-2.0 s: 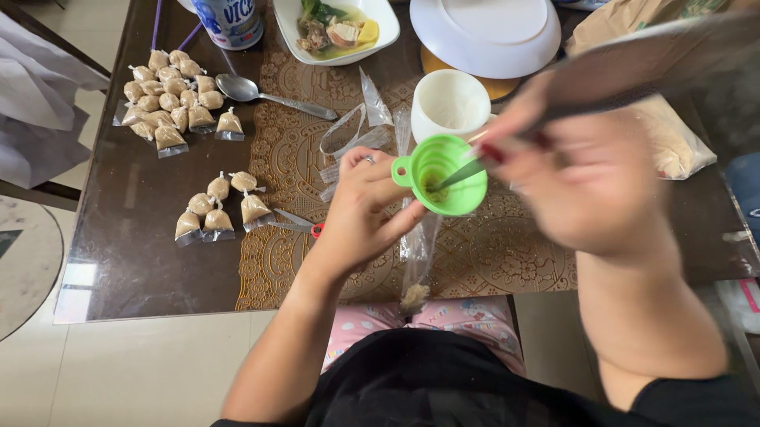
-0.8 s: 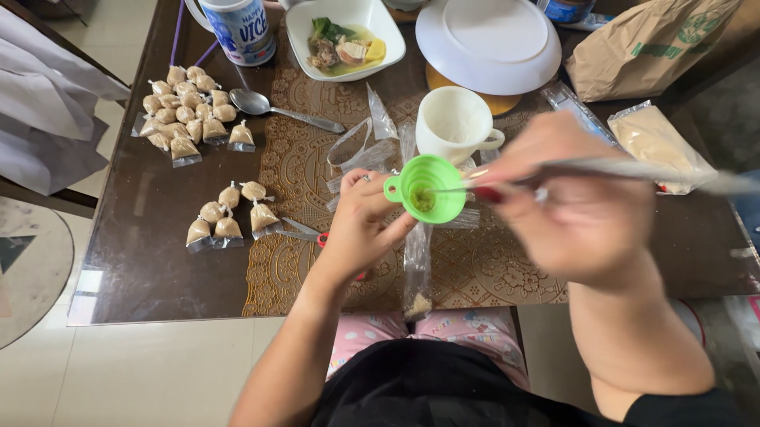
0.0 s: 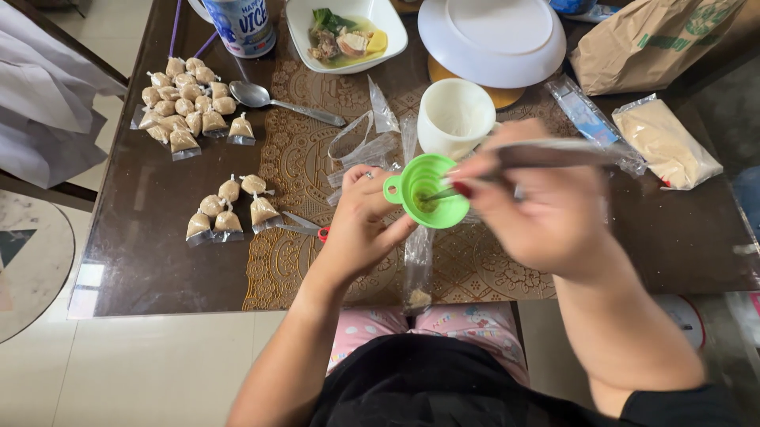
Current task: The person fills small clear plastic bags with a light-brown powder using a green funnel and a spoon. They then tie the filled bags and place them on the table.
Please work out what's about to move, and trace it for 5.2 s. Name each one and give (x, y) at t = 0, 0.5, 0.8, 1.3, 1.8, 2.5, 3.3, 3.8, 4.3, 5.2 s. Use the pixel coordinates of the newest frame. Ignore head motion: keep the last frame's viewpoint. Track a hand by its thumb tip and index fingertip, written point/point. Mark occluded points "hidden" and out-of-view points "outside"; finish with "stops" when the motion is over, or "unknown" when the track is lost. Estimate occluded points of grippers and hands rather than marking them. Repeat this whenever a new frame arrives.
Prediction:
green funnel: (433, 191) (440, 197) (436, 195) (439, 200) (433, 195) (432, 200) (434, 214) (436, 212) (434, 214) (430, 210)
long metal spoon: (505, 164) (490, 152) (558, 155) (567, 183) (530, 182) (553, 156) (467, 180) (492, 175) (555, 176) (558, 163)
left hand: (419, 219)/(422, 198) (425, 224)/(426, 206) (424, 225)/(426, 207) (424, 226)/(424, 209) (420, 224)/(420, 207) (416, 220)/(418, 203) (418, 234)/(420, 218) (420, 233)/(421, 217) (412, 228)/(416, 214) (415, 227)/(417, 209)
right hand: (475, 183)/(475, 181) (479, 171)/(476, 166) (486, 182)/(484, 179) (484, 196)/(487, 190) (490, 197)/(488, 190) (486, 182)/(483, 171) (460, 199)/(454, 190) (467, 197)/(462, 190) (470, 202)/(467, 194) (482, 186)/(483, 184)

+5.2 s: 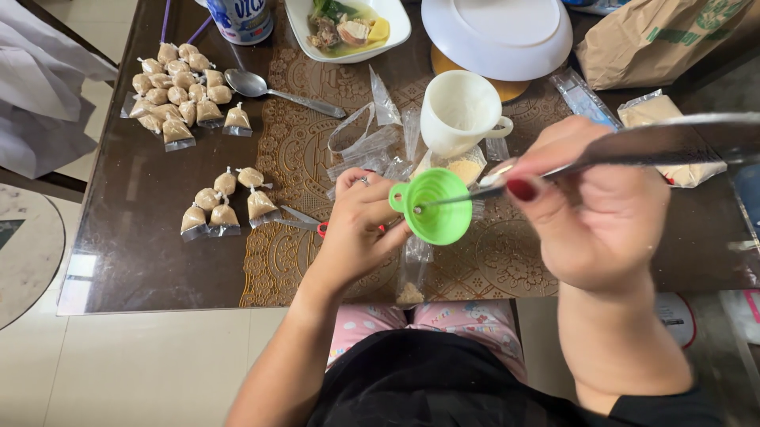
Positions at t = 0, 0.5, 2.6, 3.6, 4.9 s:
green funnel: (436, 206) (442, 212) (460, 113) stops
long metal spoon: (576, 161) (570, 144) (530, 169) hidden hidden
long clear plastic bag with powder: (413, 273) (414, 273) (407, 136) (426, 187) (458, 161)
left hand: (420, 224)/(423, 206) (420, 224)/(423, 208) (440, 21)/(420, 23) (434, 157)/(464, 174) (444, 223)/(442, 254)
right hand: (495, 184)/(495, 182) (524, 165)/(523, 155) (457, 102)/(436, 85) (458, 21)/(432, 44) (482, 12)/(471, 38)

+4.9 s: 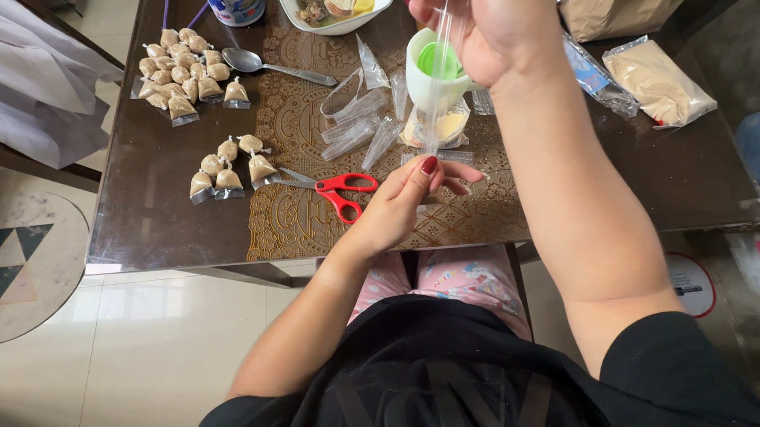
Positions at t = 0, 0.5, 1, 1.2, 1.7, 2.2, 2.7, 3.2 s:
long clear plastic bag with powder: (437, 101) (430, 104) (463, 118) (462, 117) (541, 101) (562, 66) (526, 34) (523, 45)
left hand: (428, 158)/(430, 193) (451, 176)/(464, 152) (458, 125)/(487, 125) (461, 111)/(487, 114) (524, 101)/(560, 77) (470, 74)/(491, 29) (460, 91)/(463, 87) (448, 101)/(446, 97)
right hand: outside (466, 53)/(434, 43) (491, 50)/(475, 50) (481, 75)/(452, 72) (536, 137)/(550, 117) (631, 80)/(597, 79) (573, 26)/(552, 37) outside/(547, 3)

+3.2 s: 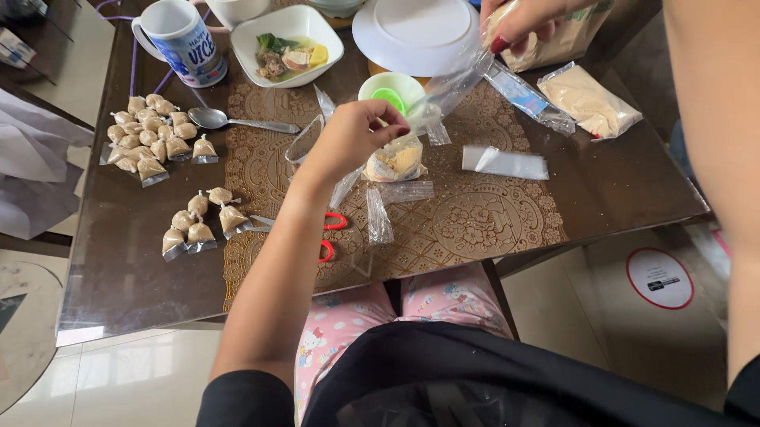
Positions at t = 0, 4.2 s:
left hand: (404, 132)/(401, 129) (390, 123)/(386, 120)
right hand: (485, 35)/(475, 42) (539, 50)/(542, 50)

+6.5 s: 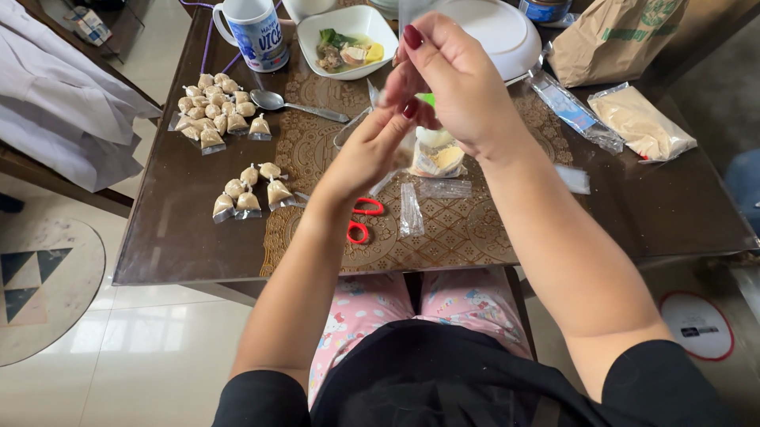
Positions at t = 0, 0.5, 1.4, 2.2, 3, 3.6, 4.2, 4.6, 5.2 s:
long clear plastic bag with powder: (411, 95) (420, 146) (428, 126) (438, 127) (434, 143) (423, 165) (448, 230) (476, 239) (489, 227)
left hand: (409, 112)/(430, 118) (420, 128)/(429, 148) (424, 149)/(458, 154) (432, 146)/(460, 159) (418, 167)/(437, 182) (376, 160)/(385, 141) (437, 235)/(449, 206) (454, 257)/(446, 200) (460, 231)/(470, 191)
right hand: (415, 36)/(403, 57) (427, 17)/(421, 42) (447, 20)/(438, 40) (457, 8)/(462, 38) (452, 84)/(439, 102) (431, 161)/(420, 161) (462, 201)/(469, 193) (469, 210)/(483, 190) (483, 193)/(482, 167)

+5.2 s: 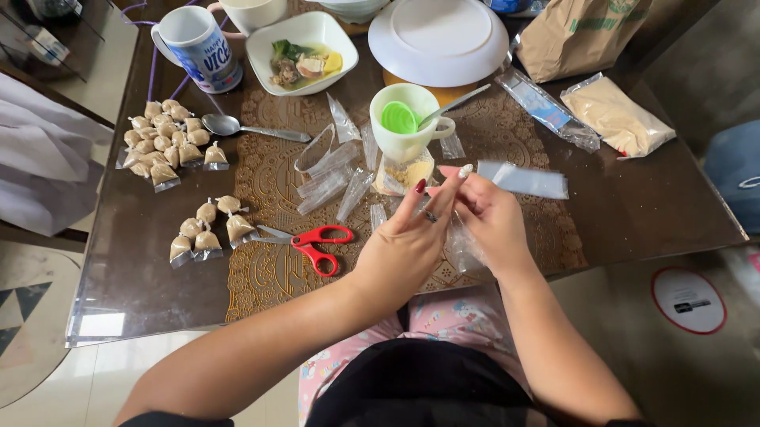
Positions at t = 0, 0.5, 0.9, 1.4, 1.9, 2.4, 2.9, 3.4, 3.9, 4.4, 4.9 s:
long clear plastic bag with powder: (458, 237) (463, 233) (447, 244) (411, 196) (399, 179) (399, 175) (395, 169) (373, 166) (432, 157) (433, 166) (418, 205)
left hand: (428, 245)/(434, 200) (403, 242)/(420, 231) (415, 219)/(422, 202) (392, 169)/(393, 176) (377, 158)/(393, 164) (374, 162)/(387, 166) (358, 130)/(363, 134) (329, 91)/(327, 97) (415, 175)/(400, 164) (417, 235)/(436, 216) (411, 188)/(422, 109)
right hand: (450, 199)/(446, 172) (446, 195)/(448, 190) (434, 213)/(447, 210) (421, 231)/(429, 221) (412, 201)/(425, 196) (415, 193)/(422, 193) (418, 202)/(422, 204) (411, 218)/(417, 222) (453, 167)/(439, 153) (463, 123)/(439, 118) (429, 204)/(426, 199)

